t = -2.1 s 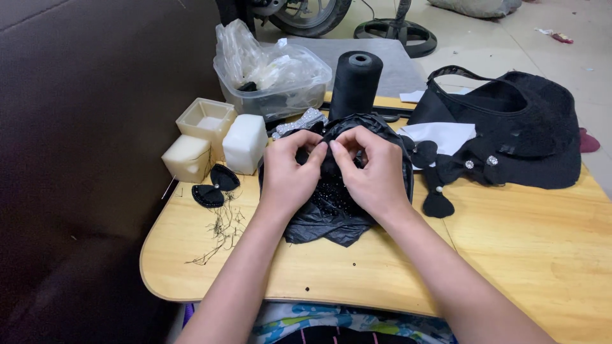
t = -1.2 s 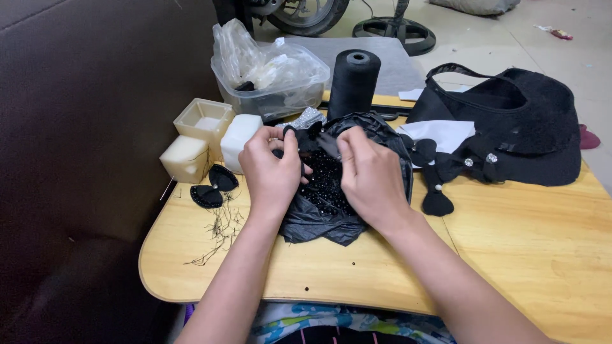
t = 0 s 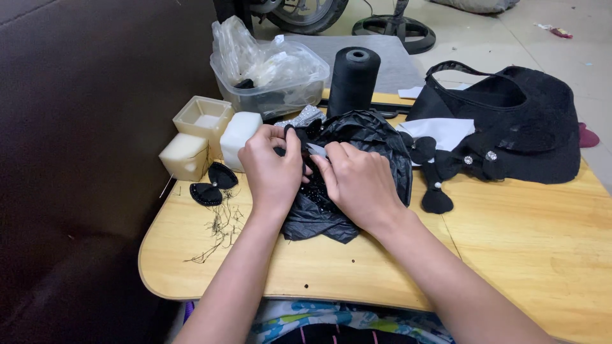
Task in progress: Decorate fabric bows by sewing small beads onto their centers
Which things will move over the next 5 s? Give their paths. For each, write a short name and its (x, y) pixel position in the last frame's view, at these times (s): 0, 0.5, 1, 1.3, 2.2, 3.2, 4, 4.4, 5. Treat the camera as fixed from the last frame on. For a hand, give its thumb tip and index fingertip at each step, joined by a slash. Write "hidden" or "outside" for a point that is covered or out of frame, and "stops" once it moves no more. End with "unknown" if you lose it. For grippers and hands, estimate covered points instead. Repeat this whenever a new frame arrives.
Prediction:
black fabric bow with rhinestone center: (297, 141) (303, 139) (313, 138) (316, 135) (322, 152) (224, 174) (155, 198) (169, 208) (181, 210)
silver thread snips: (319, 151) (333, 149) (326, 174) stops
left hand: (290, 132)/(294, 139) (292, 131)/(294, 136) (304, 128)/(305, 133) (308, 128)/(311, 134) (256, 119)/(272, 129) (213, 186)/(219, 179) (154, 194)/(154, 190) (172, 203)/(173, 196) (185, 204)/(188, 194)
right hand: (317, 159)/(328, 158) (330, 154)/(341, 157) (327, 148)/(327, 158) (326, 141)/(329, 153) (343, 128)/(336, 136) (223, 162)/(228, 174) (186, 243)/(164, 252) (182, 201)/(175, 189) (192, 194)/(188, 198)

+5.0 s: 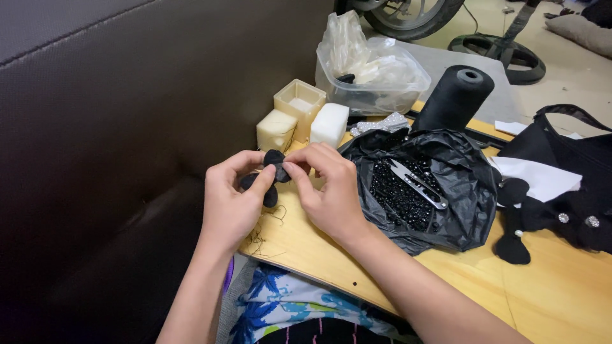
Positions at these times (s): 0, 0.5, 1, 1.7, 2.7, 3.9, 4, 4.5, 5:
left hand: (270, 169)/(276, 161) (276, 168)/(281, 163) (260, 162)/(264, 156) (254, 169)/(260, 163) (268, 169)/(279, 162) (265, 163)/(275, 166) (263, 163)/(273, 169) (266, 166)/(273, 170) (268, 162)/(276, 164)
right hand: (285, 161)/(281, 164) (297, 157)/(293, 166) (297, 157)/(296, 167) (313, 147)/(307, 156) (287, 164)/(282, 164) (281, 169)/(288, 164) (282, 168)/(285, 167) (287, 169)/(280, 170) (282, 167)/(282, 163)

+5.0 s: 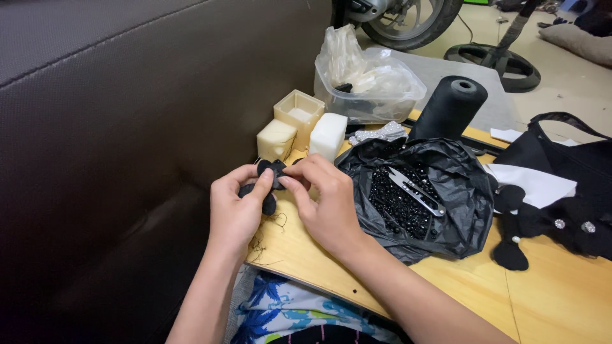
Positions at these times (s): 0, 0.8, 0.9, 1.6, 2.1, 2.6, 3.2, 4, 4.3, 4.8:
black fabric bow with rhinestone center: (267, 179) (254, 176) (257, 178) (264, 179) (267, 180) (260, 182) (276, 183) (261, 177) (252, 177) (259, 178)
left hand: (268, 172)/(276, 173) (249, 171)/(255, 169) (250, 170)/(255, 170) (262, 172)/(267, 172) (271, 174)/(275, 176) (264, 175)/(268, 177) (278, 181)/(289, 182) (260, 167)/(270, 172) (252, 167)/(260, 171) (261, 168)/(268, 171)
right hand: (282, 176)/(282, 173) (297, 168)/(289, 164) (283, 176)/(279, 171) (300, 164)/(299, 172) (283, 174)/(287, 185) (311, 157)/(308, 180) (291, 172)/(292, 178) (286, 177)/(285, 181) (308, 161)/(302, 172) (282, 177)/(281, 175)

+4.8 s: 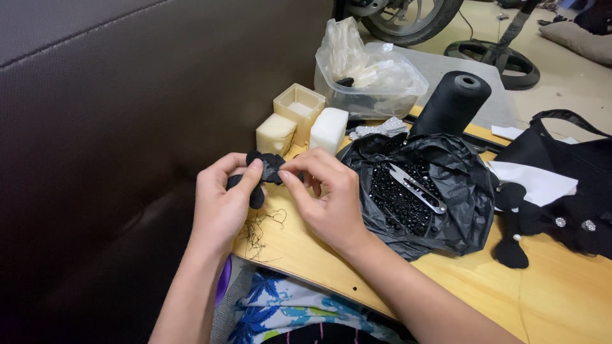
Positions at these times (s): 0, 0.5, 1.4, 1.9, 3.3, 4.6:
left hand: (260, 162)/(267, 166) (271, 163)/(278, 166) (275, 173)/(264, 157) (278, 172)/(261, 154) (270, 175)/(257, 156) (265, 178)/(258, 159)
right hand: (282, 172)/(280, 170) (311, 153)/(306, 160) (287, 168)/(284, 167) (303, 163)/(304, 169) (305, 167)/(304, 171) (307, 159)/(302, 156)

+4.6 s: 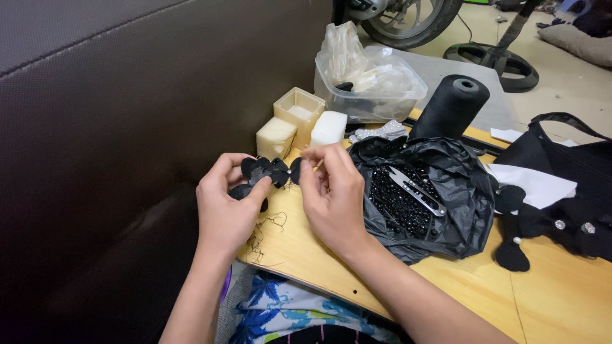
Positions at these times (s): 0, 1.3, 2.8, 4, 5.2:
black fabric bow with rhinestone center: (254, 180) (268, 182) (268, 183) (254, 173) (270, 170)
left hand: (265, 181)/(258, 162) (280, 190)/(276, 165) (278, 181)/(279, 176) (263, 169)/(258, 166) (282, 185)/(252, 161)
right hand: (307, 162)/(302, 159) (292, 174)/(294, 179) (279, 174)/(284, 160) (291, 177)/(288, 160) (288, 174)/(292, 178)

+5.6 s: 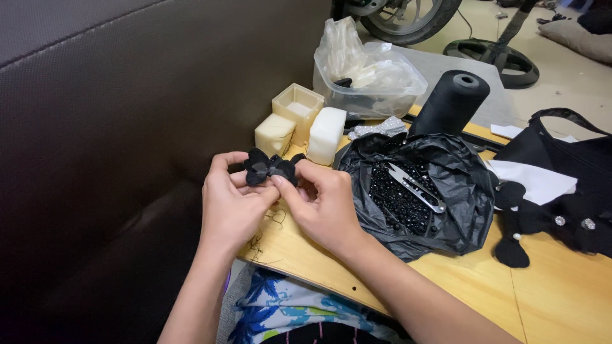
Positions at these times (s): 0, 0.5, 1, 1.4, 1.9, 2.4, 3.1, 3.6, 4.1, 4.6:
black fabric bow with rhinestone center: (270, 169) (293, 149) (289, 149) (270, 152) (264, 154) (263, 154) (267, 155) (264, 157) (277, 152) (277, 154)
left hand: (276, 178)/(247, 157) (271, 190)/(248, 160) (280, 166)/(284, 161) (279, 162)/(280, 166) (273, 163)/(272, 168) (272, 163)/(271, 168) (273, 165)/(277, 173) (271, 169)/(274, 172) (278, 165)/(276, 171) (270, 155)/(264, 154)
right hand: (281, 179)/(287, 191) (300, 160)/(304, 177) (300, 154)/(298, 174) (300, 151)/(293, 173) (297, 160)/(292, 165) (300, 167)/(294, 167) (285, 172)/(281, 174) (310, 158)/(304, 171) (292, 165)/(292, 179) (292, 164)/(291, 178)

